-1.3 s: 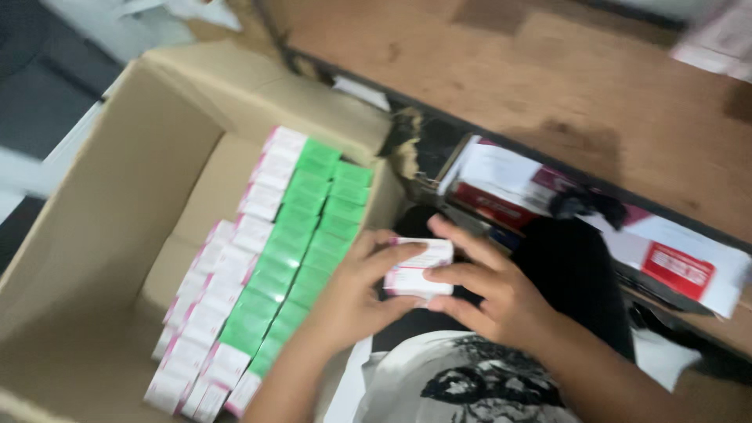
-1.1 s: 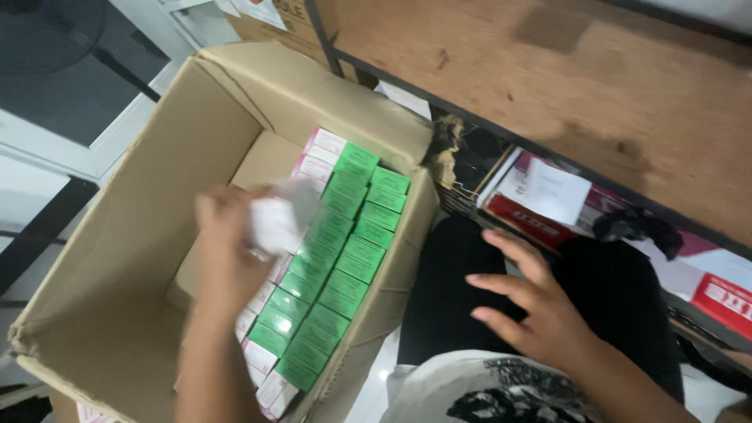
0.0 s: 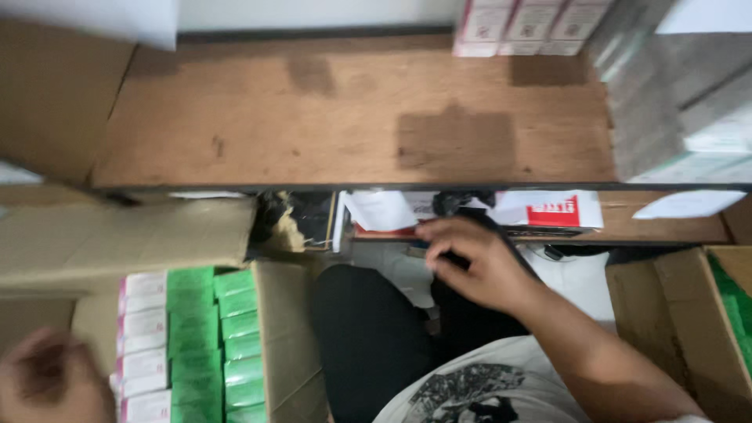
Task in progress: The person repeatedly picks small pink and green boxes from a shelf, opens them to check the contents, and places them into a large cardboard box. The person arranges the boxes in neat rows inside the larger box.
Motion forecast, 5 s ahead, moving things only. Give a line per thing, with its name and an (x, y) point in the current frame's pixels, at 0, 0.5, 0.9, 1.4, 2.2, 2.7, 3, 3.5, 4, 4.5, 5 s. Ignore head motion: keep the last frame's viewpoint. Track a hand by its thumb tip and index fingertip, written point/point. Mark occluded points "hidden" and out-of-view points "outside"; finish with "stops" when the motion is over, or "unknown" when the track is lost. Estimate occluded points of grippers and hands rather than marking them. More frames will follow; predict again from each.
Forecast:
small pink and white medicine box: (482, 28) (497, 2) (489, 28) (461, 297) (457, 314) (443, 317) (436, 315) (447, 318) (451, 324) (470, 336) (463, 330)
left hand: (102, 350)/(77, 338) (466, 371)/(479, 358) (459, 334)/(443, 308) (461, 328)/(427, 282) (451, 346)/(423, 296) (442, 342)/(415, 294) (438, 339)/(407, 293) (443, 346)/(421, 295) (451, 349)/(422, 297) (461, 357)/(435, 300) (454, 352)/(428, 297)
right hand: (430, 266)/(429, 256) (500, 32)/outside (479, 30)/outside (469, 320)/(467, 268) (502, 285)/(486, 247) (497, 298)/(488, 299) (484, 328)/(479, 314) (491, 346)/(473, 308) (495, 354)/(483, 310) (512, 381)/(469, 301) (497, 377)/(479, 301)

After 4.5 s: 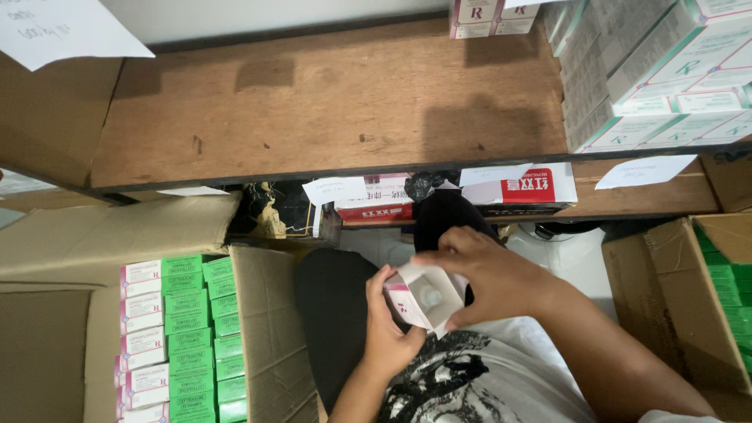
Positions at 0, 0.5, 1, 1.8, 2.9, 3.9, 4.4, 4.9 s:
small pink and white medicine box: (421, 296) (412, 290) (415, 288) (401, 283) (428, 295) (434, 295) (382, 277) (166, 348)
left hand: (418, 318)/(390, 267) (414, 314)/(385, 265) (420, 310)/(388, 265) (409, 309)/(368, 262) (447, 308)/(426, 250) (443, 309)/(410, 262) (401, 299)/(360, 267) (206, 365)/(141, 372)
right hand: (455, 332)/(416, 263) (435, 325)/(417, 260) (443, 302)/(431, 281) (437, 301)/(424, 244) (448, 310)/(434, 222) (444, 306)/(414, 256) (396, 292)/(394, 266) (367, 335)/(350, 302)

